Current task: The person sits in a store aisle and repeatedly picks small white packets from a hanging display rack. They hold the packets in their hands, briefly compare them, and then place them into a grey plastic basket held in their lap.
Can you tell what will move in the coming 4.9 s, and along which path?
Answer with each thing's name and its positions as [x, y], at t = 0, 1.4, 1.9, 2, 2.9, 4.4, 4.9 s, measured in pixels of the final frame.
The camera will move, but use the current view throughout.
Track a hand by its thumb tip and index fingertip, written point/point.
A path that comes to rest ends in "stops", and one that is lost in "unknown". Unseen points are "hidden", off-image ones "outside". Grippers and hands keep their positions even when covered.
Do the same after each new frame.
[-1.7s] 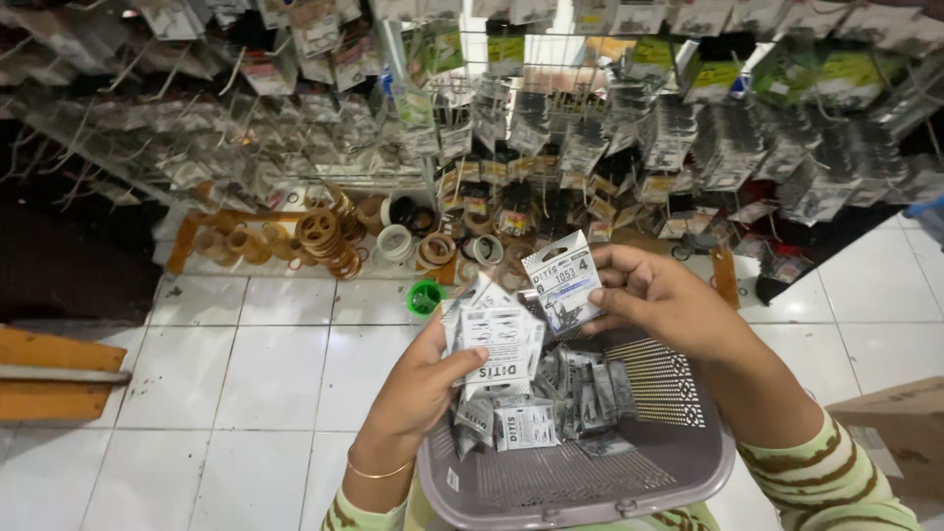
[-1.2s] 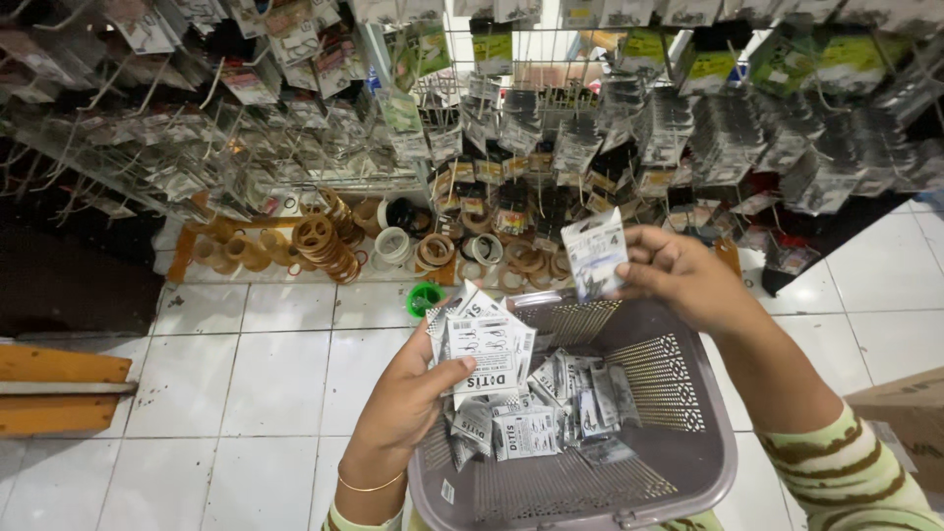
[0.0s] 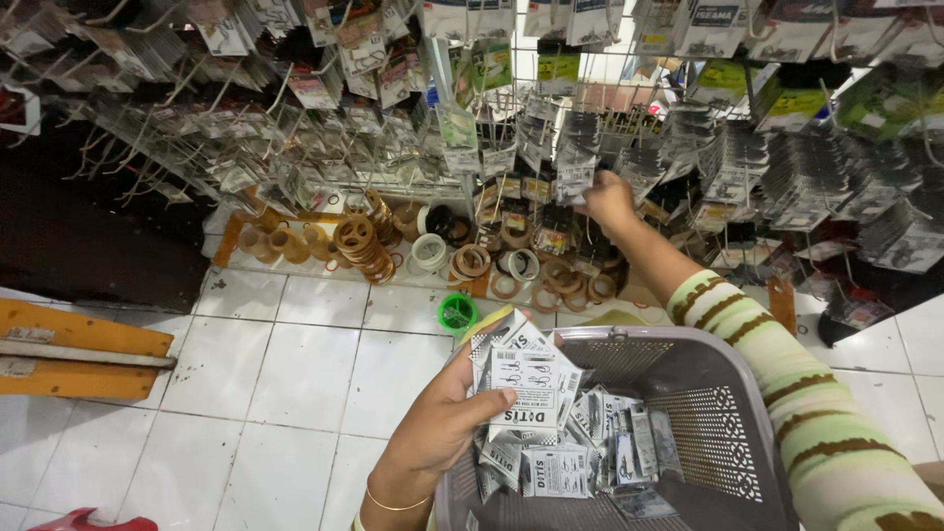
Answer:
stack of white DITIS packets: [524, 379] [498, 355] [489, 379] [490, 376] [508, 371] stops
white hook packet: hidden [517, 382] [514, 383] [524, 382] [610, 355] [713, 242] [669, 237]
left hand: [516, 392]/[517, 321] [511, 381]/[500, 316] [510, 391]/[503, 323] [503, 386]/[495, 324] [488, 377]/[484, 323] stops
right hand: [583, 194]/[580, 181] [508, 432]/[526, 370] [542, 431]/[537, 378] [550, 423]/[540, 367] [631, 316]/[603, 284] [704, 285]/[702, 232] [678, 249]/[718, 214]

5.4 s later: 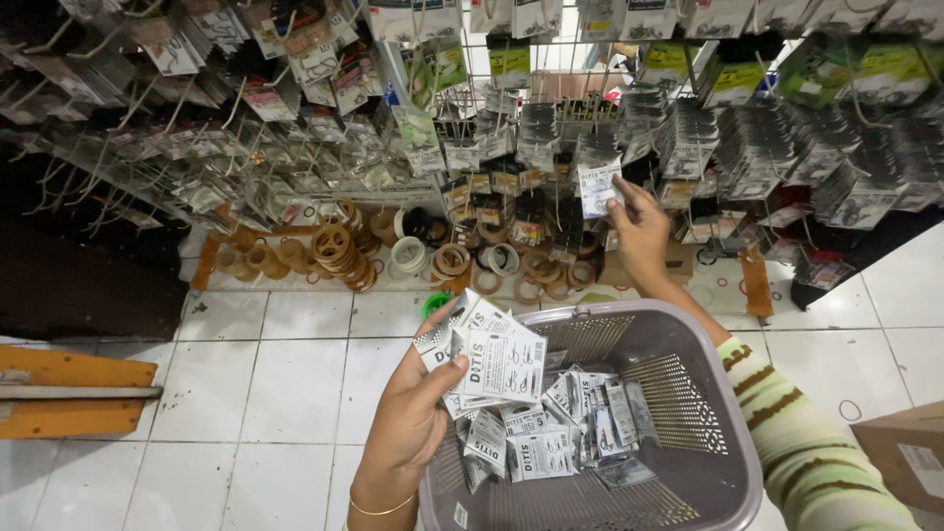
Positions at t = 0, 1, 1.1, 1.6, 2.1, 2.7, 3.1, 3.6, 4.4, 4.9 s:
stack of white DITIS packets: [481, 351] [481, 350] [481, 351] [491, 358] [464, 377] [466, 382] [473, 395] [477, 380] [481, 372] [483, 370]
white hook packet: [599, 187] [582, 131] [582, 131] hidden hidden hidden hidden hidden hidden hidden
white hook packet: hidden hidden hidden hidden [488, 376] [521, 346] [525, 363] [595, 223] [590, 189] [577, 171]
left hand: [465, 358]/[457, 305] [466, 358]/[458, 304] [466, 357]/[459, 304] [476, 365]/[470, 302] [474, 380]/[466, 309] [481, 386]/[468, 318] [490, 398]/[478, 324] [486, 384]/[478, 329] [490, 374]/[482, 318] [487, 372]/[478, 315]
right hand: [611, 201]/[615, 176] [578, 185]/[596, 154] [582, 206]/[587, 173] [570, 342]/[563, 307] [510, 419]/[504, 347] [549, 349]/[522, 337] [555, 351]/[531, 362] [612, 237]/[594, 235] [603, 204]/[599, 204] [622, 278]/[601, 259]

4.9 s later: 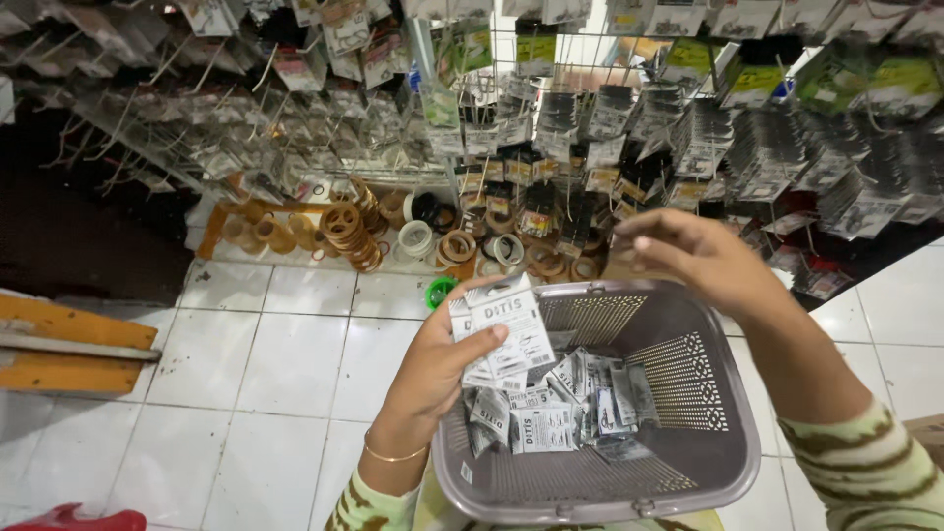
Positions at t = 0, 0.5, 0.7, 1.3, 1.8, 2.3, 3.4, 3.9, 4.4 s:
stack of white DITIS packets: [500, 330] [497, 333] [494, 334] [483, 328] [487, 324] [489, 313] [490, 319] [475, 317] [471, 315]
white hook packet: hidden [511, 323] [516, 320] [564, 261] [672, 152] [610, 176] hidden hidden hidden
white hook packet: hidden hidden hidden hidden hidden hidden [502, 313] [530, 301] [601, 236]
left hand: [505, 331]/[497, 280] [510, 333]/[505, 281] [505, 335]/[502, 280] [484, 339]/[478, 272] [490, 332]/[483, 268] [493, 321]/[484, 261] [494, 331]/[496, 268] [476, 335]/[475, 259] [468, 333]/[466, 259]
right hand: [638, 253]/[618, 236] [521, 367]/[531, 331] [512, 376]/[531, 324] [590, 303]/[598, 210] [683, 191]/[711, 128] [619, 200]/[627, 155] [498, 369]/[506, 321] [549, 332]/[543, 285] [629, 263]/[629, 207]

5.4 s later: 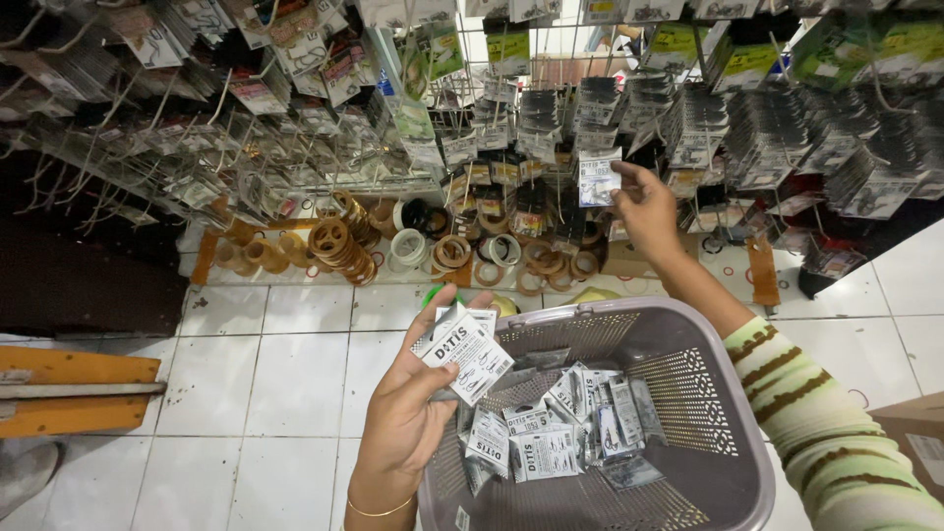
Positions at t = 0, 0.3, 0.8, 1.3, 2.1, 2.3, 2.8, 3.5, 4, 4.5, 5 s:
white hook packet: [599, 177] [589, 142] hidden hidden hidden hidden hidden hidden hidden hidden hidden
white hook packet: hidden hidden hidden [481, 362] [603, 187] [630, 174] [598, 180] [597, 184] [593, 177] [583, 154] hidden
white hook packet: hidden hidden hidden hidden [466, 366] [469, 359] [473, 353] [471, 359] [476, 357] [498, 313] [524, 235]
left hand: [460, 364]/[453, 291] [459, 364]/[454, 290] [465, 368]/[460, 304] [467, 411]/[456, 300] [464, 400]/[453, 295] [465, 393]/[456, 292] [471, 384]/[459, 287] [474, 386]/[460, 291] [464, 393]/[463, 293] [484, 347]/[484, 233] [502, 239]/[511, 171]
right hand: [615, 191]/[612, 166] [613, 208]/[614, 182] [503, 406]/[489, 355] [495, 408]/[484, 340] [630, 208]/[631, 159] [648, 195]/[643, 162] [618, 192]/[611, 164] [617, 197]/[616, 166] [612, 197]/[611, 163] [594, 206]/[597, 177] [563, 214]/[553, 173]

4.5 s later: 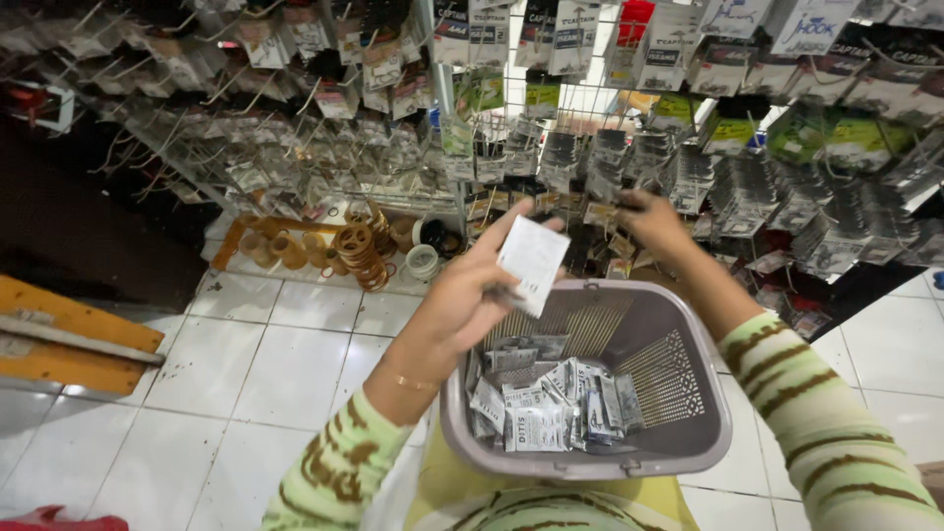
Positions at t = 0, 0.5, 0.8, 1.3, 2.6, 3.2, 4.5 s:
white hook packet: [529, 264] [553, 219] [544, 239] [588, 218] [450, 195] [453, 197] hidden
left hand: [517, 284]/[527, 205] [537, 216]/[548, 171] [512, 218]/[535, 195] [554, 252]/[563, 227] [518, 278]/[539, 263] [519, 262]/[539, 246] [503, 273]/[520, 262]
right hand: [606, 222]/[611, 201] [590, 191]/[587, 161] [540, 297]/[523, 227] [592, 229]/[590, 202] [461, 201]/[446, 179] [474, 205]/[458, 185] [534, 211]/[526, 198]

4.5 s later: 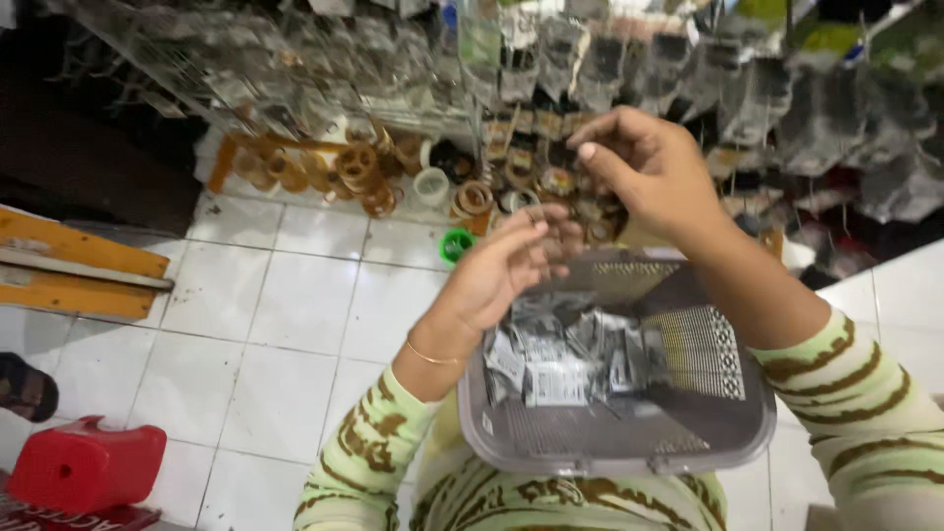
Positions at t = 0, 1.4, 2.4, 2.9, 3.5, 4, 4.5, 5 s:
bunch of white DITIS packets: hidden hidden [593, 304] [563, 259] [564, 263] [544, 240] [537, 230] [542, 226]
white and blue hook packet: hidden hidden hidden [579, 264] [592, 282] [633, 237] [681, 93] [602, 106]
left hand: [542, 227]/[561, 211] [570, 242]/[587, 231] [554, 240]/[621, 258] [570, 272]/[581, 249] [563, 254]/[584, 258] [535, 239]/[561, 240] [532, 230]/[553, 214] [533, 223]/[562, 212]
right hand: [586, 151]/[576, 133] [624, 357]/[617, 344] [612, 307]/[606, 290] [614, 274]/[640, 206] [616, 291]/[603, 232] [660, 258]/[685, 216] [708, 118]/[697, 95] [612, 140]/[612, 107]

